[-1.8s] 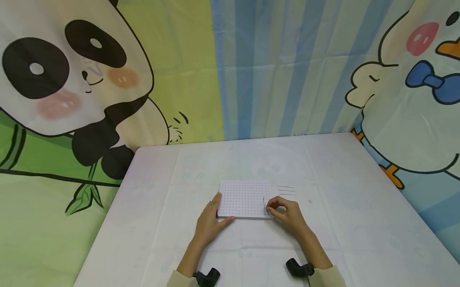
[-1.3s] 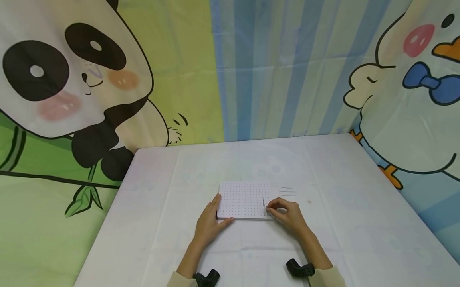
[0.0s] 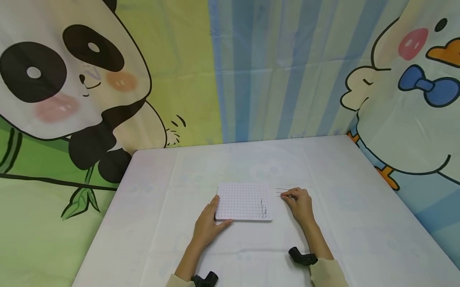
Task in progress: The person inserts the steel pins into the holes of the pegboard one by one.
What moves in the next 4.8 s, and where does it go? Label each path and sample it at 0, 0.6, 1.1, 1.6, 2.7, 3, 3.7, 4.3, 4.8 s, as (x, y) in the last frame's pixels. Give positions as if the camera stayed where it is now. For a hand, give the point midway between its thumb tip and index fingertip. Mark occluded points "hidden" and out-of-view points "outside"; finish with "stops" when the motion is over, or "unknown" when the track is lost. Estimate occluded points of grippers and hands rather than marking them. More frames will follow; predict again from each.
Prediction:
thin steel pin: (285, 197) (284, 196) (281, 195) (266, 206) (265, 210) (265, 210) (265, 211) hidden hidden
right hand: (281, 197) (281, 197) (278, 193) (267, 203) (264, 208) (265, 209) (274, 198) (284, 191) (281, 193)

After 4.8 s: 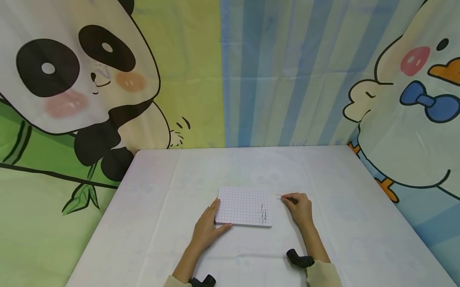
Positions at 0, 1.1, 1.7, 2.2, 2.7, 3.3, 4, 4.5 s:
thin steel pin: (284, 199) (281, 199) (266, 211) (265, 212) (265, 213) (265, 214) (265, 215) hidden
right hand: (282, 199) (278, 197) (267, 205) (265, 208) (264, 210) (265, 212) (276, 194) (280, 195)

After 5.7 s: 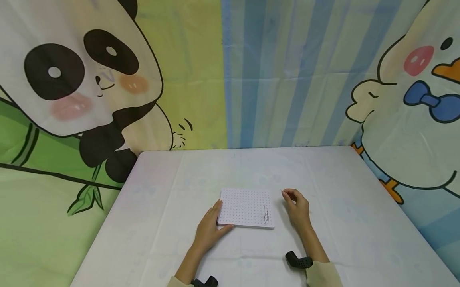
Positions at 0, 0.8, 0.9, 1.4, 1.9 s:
thin steel pin: (284, 196) (268, 211) stops
right hand: (282, 194) (269, 205) (268, 205) stops

